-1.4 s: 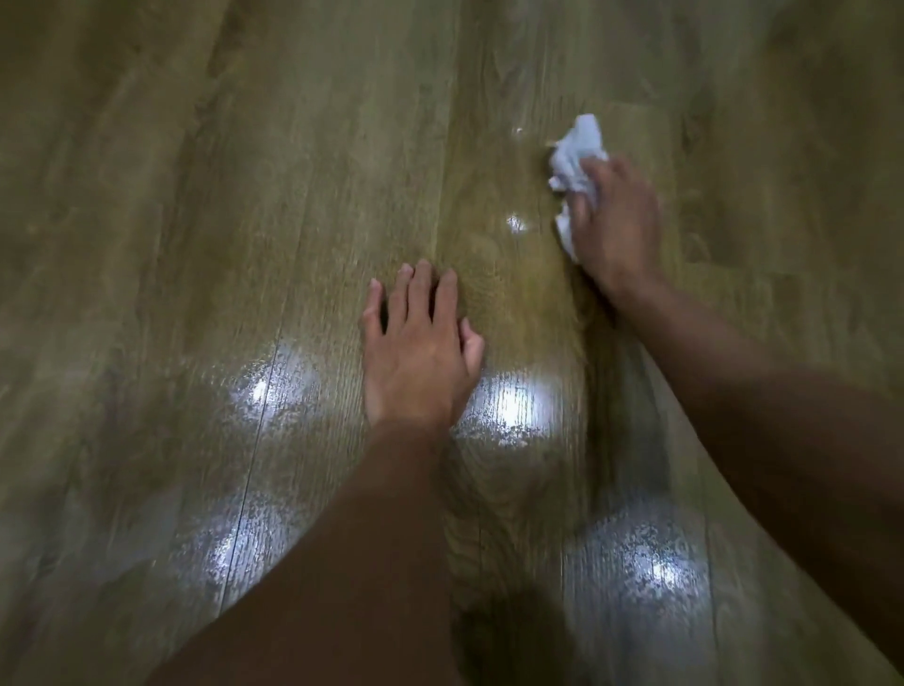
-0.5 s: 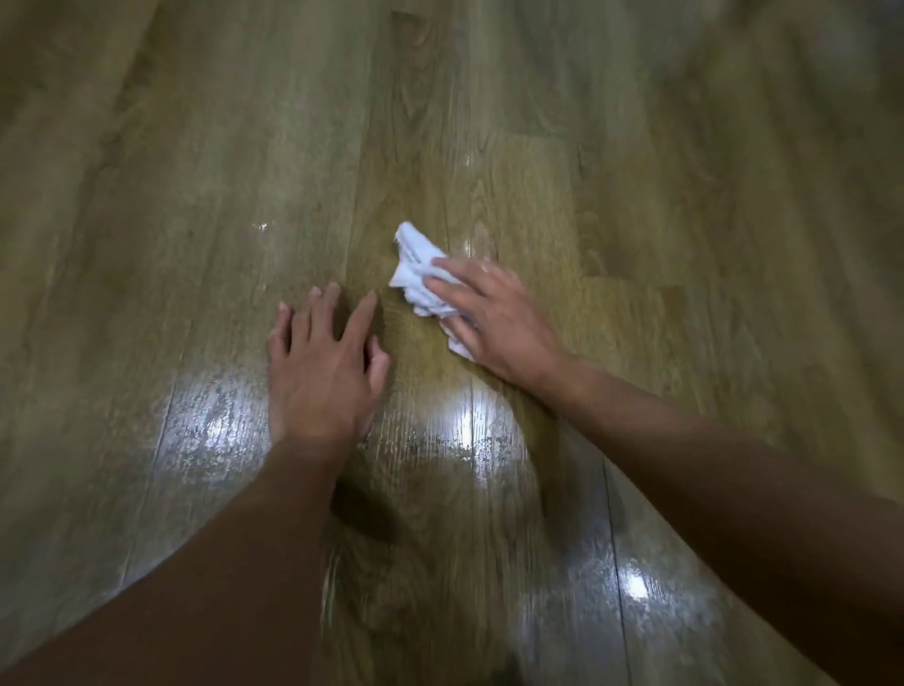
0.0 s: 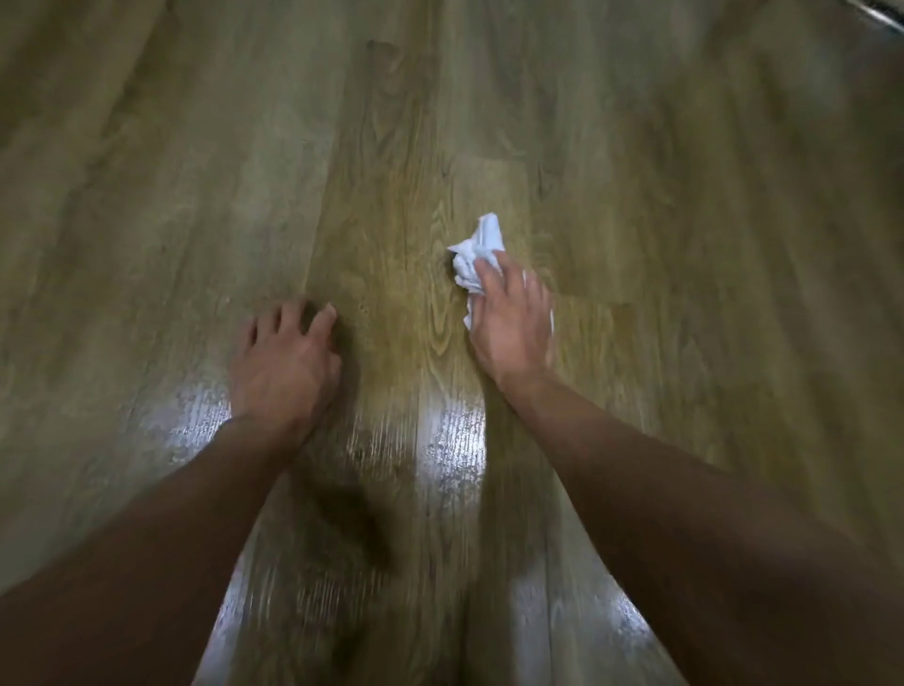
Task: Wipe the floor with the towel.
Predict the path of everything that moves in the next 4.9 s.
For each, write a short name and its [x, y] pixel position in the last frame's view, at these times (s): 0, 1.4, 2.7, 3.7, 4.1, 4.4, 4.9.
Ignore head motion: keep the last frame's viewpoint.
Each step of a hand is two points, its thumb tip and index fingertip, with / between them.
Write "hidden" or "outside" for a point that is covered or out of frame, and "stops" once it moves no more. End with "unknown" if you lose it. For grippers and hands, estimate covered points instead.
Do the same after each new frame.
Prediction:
white towel: [480, 262] [546, 233] [662, 286] [753, 280] [731, 302] [695, 319] [802, 376]
left hand: [329, 352]/[322, 311] [461, 322]/[440, 285] [505, 337]/[486, 305] [584, 348]/[565, 338] [599, 360]/[565, 342] stops
right hand: [479, 304]/[485, 269] [545, 270]/[545, 233] [656, 321]/[659, 287] [739, 303]/[749, 277] [734, 332]/[731, 298] [692, 361]/[693, 322] [840, 345]/[848, 338]

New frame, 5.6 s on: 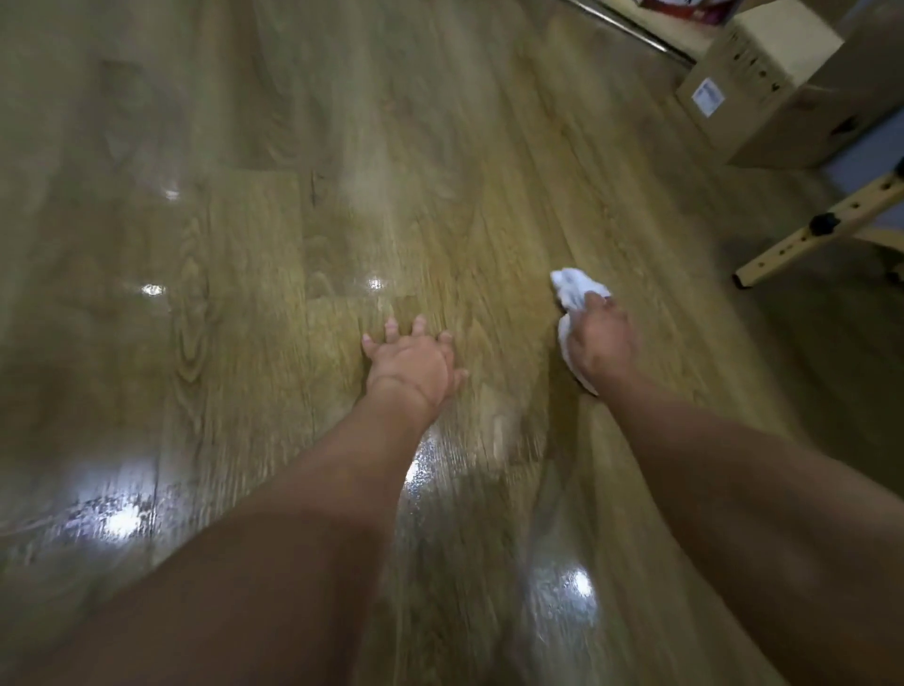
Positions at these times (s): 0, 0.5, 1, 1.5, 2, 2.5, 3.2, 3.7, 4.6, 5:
white towel: [578, 308] [562, 238] [628, 259] [679, 317] [717, 339] [675, 393] [570, 319] [430, 378] [202, 457] [250, 337]
left hand: [463, 364]/[440, 323] [488, 391]/[449, 323] [498, 413]/[435, 321] [499, 411]/[479, 322] [530, 429]/[527, 330] [533, 422]/[527, 341] [412, 406]/[426, 350] [353, 413]/[358, 355] [129, 559]/[125, 505] [21, 613]/[45, 553]
right hand: [568, 315]/[581, 308] [567, 251]/[568, 240] [626, 276]/[628, 265] [676, 327]/[684, 317] [710, 340]/[716, 330] [687, 421]/[683, 387] [563, 353]/[568, 319] [463, 418]/[447, 380] [225, 521]/[209, 465] [275, 368]/[276, 336]

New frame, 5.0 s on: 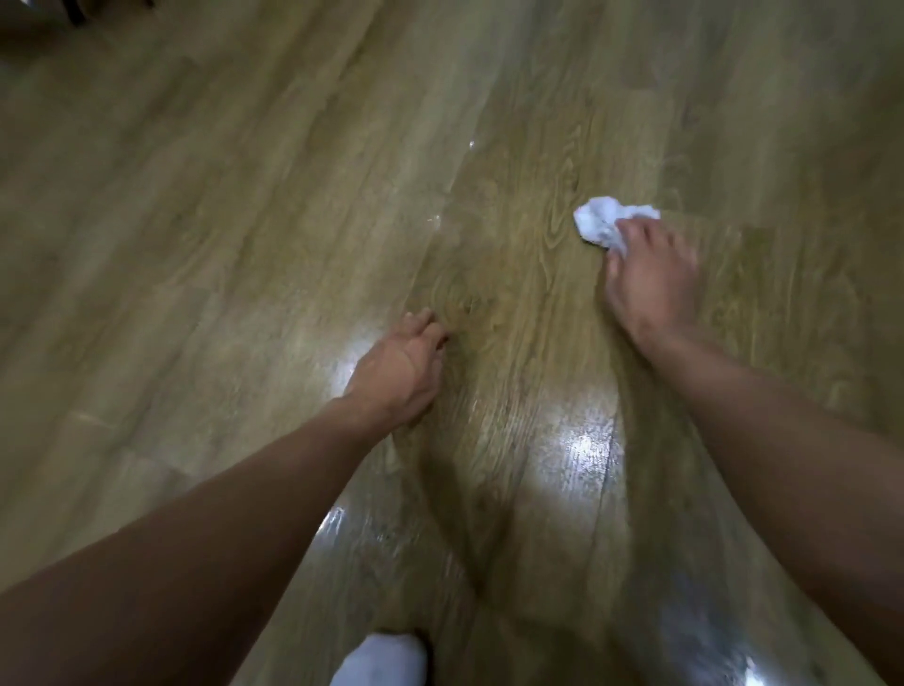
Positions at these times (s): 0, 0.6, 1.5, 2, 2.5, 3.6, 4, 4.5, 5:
white towel: [609, 225] [501, 218] [325, 257] [327, 257] [287, 261] [122, 304] [118, 259] [131, 276] [144, 406]
left hand: [439, 350]/[449, 326] [337, 316]/[343, 290] [319, 317]/[322, 306] [304, 304]/[316, 302] [252, 300]/[271, 294] [58, 292]/[69, 277] [25, 305]/[44, 288] [51, 312]/[64, 298] [114, 387]/[96, 389]
right hand: [620, 256]/[626, 231] [508, 251]/[512, 224] [343, 295]/[330, 262] [328, 307]/[323, 277] [304, 308]/[290, 280] [120, 365]/[107, 335] [127, 297]/[120, 267] [135, 317]/[139, 290] [147, 368]/[157, 344]

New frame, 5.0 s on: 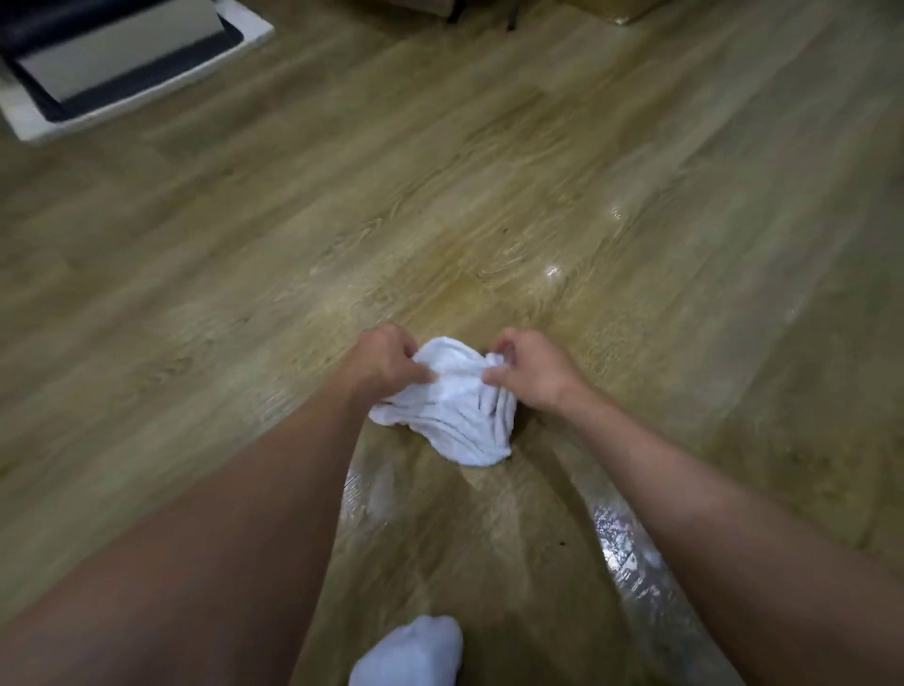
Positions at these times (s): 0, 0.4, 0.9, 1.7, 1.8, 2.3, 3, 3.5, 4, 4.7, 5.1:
white towel: [455, 400] [506, 187] [522, 407] [548, 371] [542, 375] [484, 435] [597, 427] [664, 488] [693, 548] [844, 590] outside
left hand: [435, 370]/[418, 364] [387, 150]/[391, 164] [451, 381]/[457, 375] [513, 340]/[503, 325] [496, 348]/[489, 328] [408, 362]/[417, 351] [485, 420]/[495, 398] [530, 455]/[543, 411] [585, 486]/[602, 444] [676, 548]/[700, 507] [685, 559]/[708, 510]
right hand: [482, 372]/[488, 350] [610, 187]/[636, 149] [603, 393]/[588, 379] [560, 337]/[553, 324] [570, 330]/[577, 302] [450, 445]/[482, 406] [569, 419]/[599, 383] [653, 498]/[647, 445] [675, 564]/[667, 506] [814, 592]/[843, 551] outside

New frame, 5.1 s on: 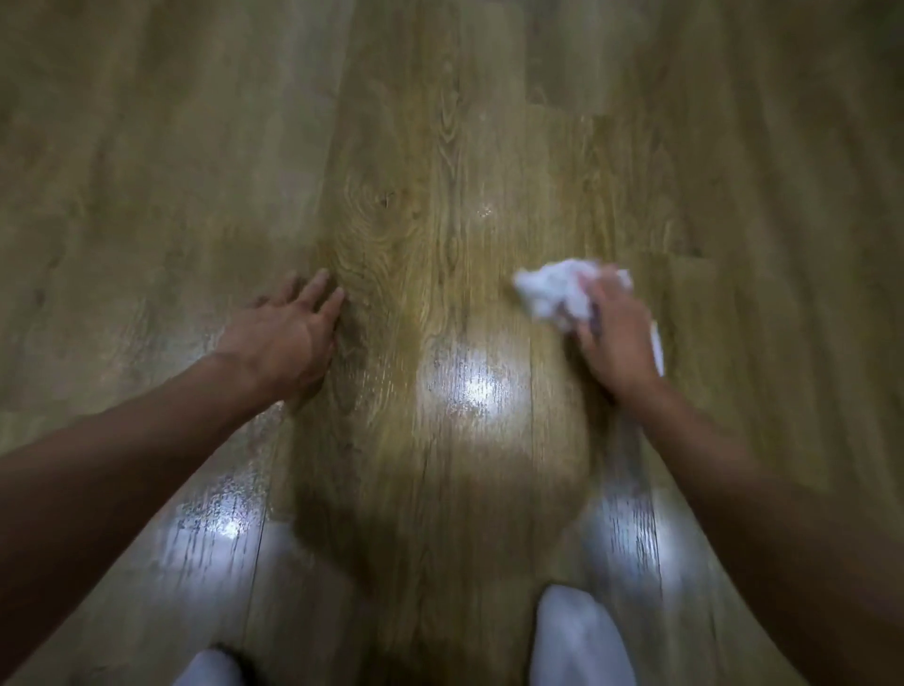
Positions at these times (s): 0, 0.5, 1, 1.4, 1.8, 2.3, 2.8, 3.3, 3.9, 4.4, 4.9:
white towel: [576, 297] [584, 385] [549, 455] [619, 395] [716, 402] [356, 505] [106, 588] outside outside outside outside
left hand: [334, 332]/[338, 283] [428, 360]/[444, 314] [489, 377]/[513, 337] [457, 398]/[492, 362] [455, 415]/[481, 370] [143, 547]/[209, 478] outside outside outside outside outside
right hand: [579, 306]/[575, 269] [587, 402]/[568, 359] [550, 484]/[526, 437] [610, 415]/[623, 365] [710, 429]/[723, 384] [377, 518]/[331, 482] [115, 636]/[55, 595] [8, 590]/outside outside outside outside

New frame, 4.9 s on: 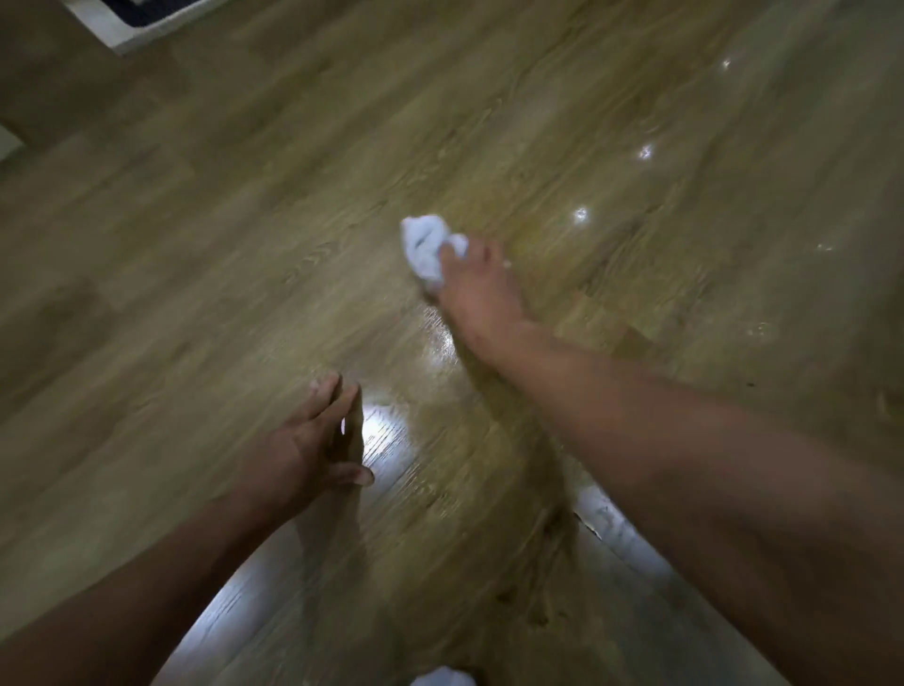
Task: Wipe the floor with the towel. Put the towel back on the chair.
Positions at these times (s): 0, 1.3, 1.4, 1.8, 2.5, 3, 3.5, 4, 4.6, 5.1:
white towel: [435, 252] [521, 398] [541, 468] [553, 351] hidden hidden hidden hidden hidden hidden
left hand: [373, 478]/[359, 376] [513, 429]/[524, 355] [517, 487]/[540, 421] [523, 342]/[523, 306] unknown
right hand: [445, 277]/[452, 244] [535, 419]/[515, 371] [550, 502]/[528, 444] [579, 339]/[572, 318] unknown

